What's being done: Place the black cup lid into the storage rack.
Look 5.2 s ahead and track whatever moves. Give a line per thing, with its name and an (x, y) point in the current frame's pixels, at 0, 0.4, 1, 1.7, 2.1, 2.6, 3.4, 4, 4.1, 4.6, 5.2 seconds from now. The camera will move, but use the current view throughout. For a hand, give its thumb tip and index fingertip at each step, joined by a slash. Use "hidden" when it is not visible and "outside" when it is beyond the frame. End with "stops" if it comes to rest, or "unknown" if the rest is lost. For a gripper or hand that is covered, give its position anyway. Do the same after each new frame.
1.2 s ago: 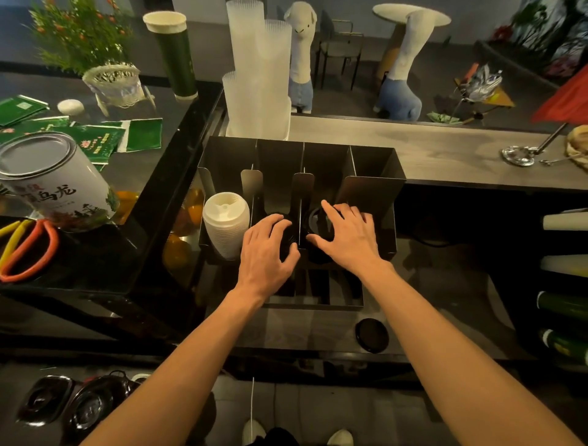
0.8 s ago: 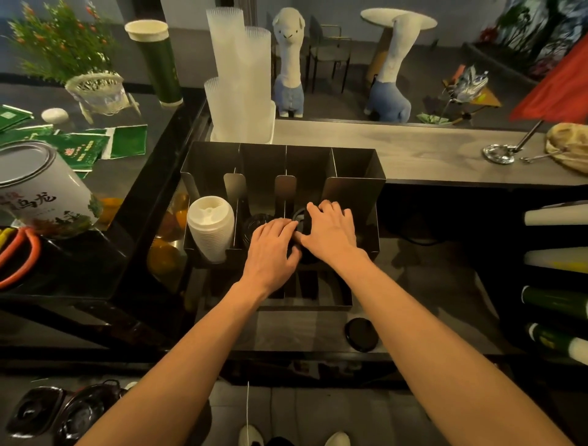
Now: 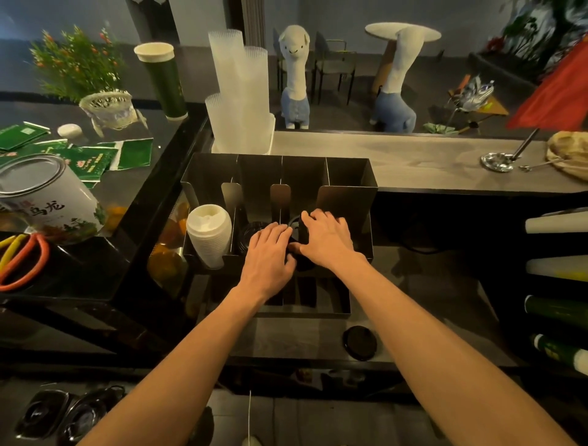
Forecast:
black cup lid: (359, 343) (359, 343) (359, 343) (359, 343) (359, 343) (360, 339) (336, 316) (353, 232) (352, 234) hidden hidden
left hand: (292, 251)/(290, 225) (290, 251)/(288, 225) (293, 252)/(290, 221) (315, 255)/(308, 237) (367, 318)/(353, 296) (355, 350)/(348, 323) (323, 313)/(321, 306) (326, 246)/(319, 230) (323, 245)/(319, 229) (320, 249)/(321, 235) (297, 248)/(293, 229)
right hand: (291, 241)/(304, 207) (292, 242)/(306, 219) (297, 242)/(310, 217) (325, 245)/(328, 227) (371, 298)/(372, 286) (360, 351)/(371, 320) (334, 336)/(346, 290) (341, 241)/(362, 205) (340, 243)/(356, 206) (336, 258)/(336, 241) (309, 231)/(305, 209)

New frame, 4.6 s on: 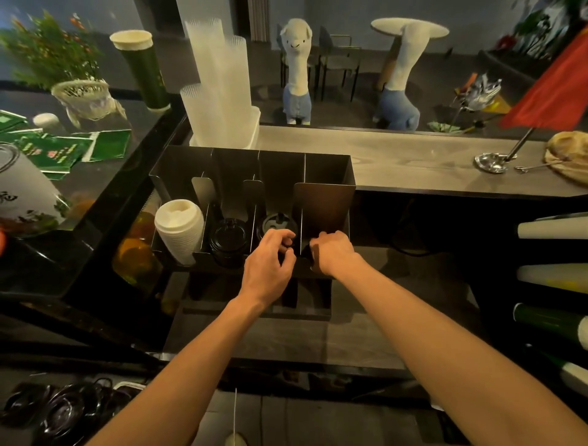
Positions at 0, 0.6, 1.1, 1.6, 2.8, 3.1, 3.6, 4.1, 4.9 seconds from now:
left hand: (292, 250)/(293, 234) (268, 248)/(265, 227) (265, 242)/(265, 230) (268, 239)/(268, 221) (224, 253)/(223, 225) (212, 248)/(215, 225) (184, 240)/(170, 211) (192, 240)/(175, 207) (233, 249)/(232, 236)
right hand: (313, 259)/(315, 241) (279, 230)/(277, 207) (268, 233)/(272, 221) (268, 230)/(273, 217) (223, 247)/(228, 232) (219, 242)/(228, 228) (180, 226)/(176, 209) (201, 226)/(203, 211) (265, 235)/(273, 221)

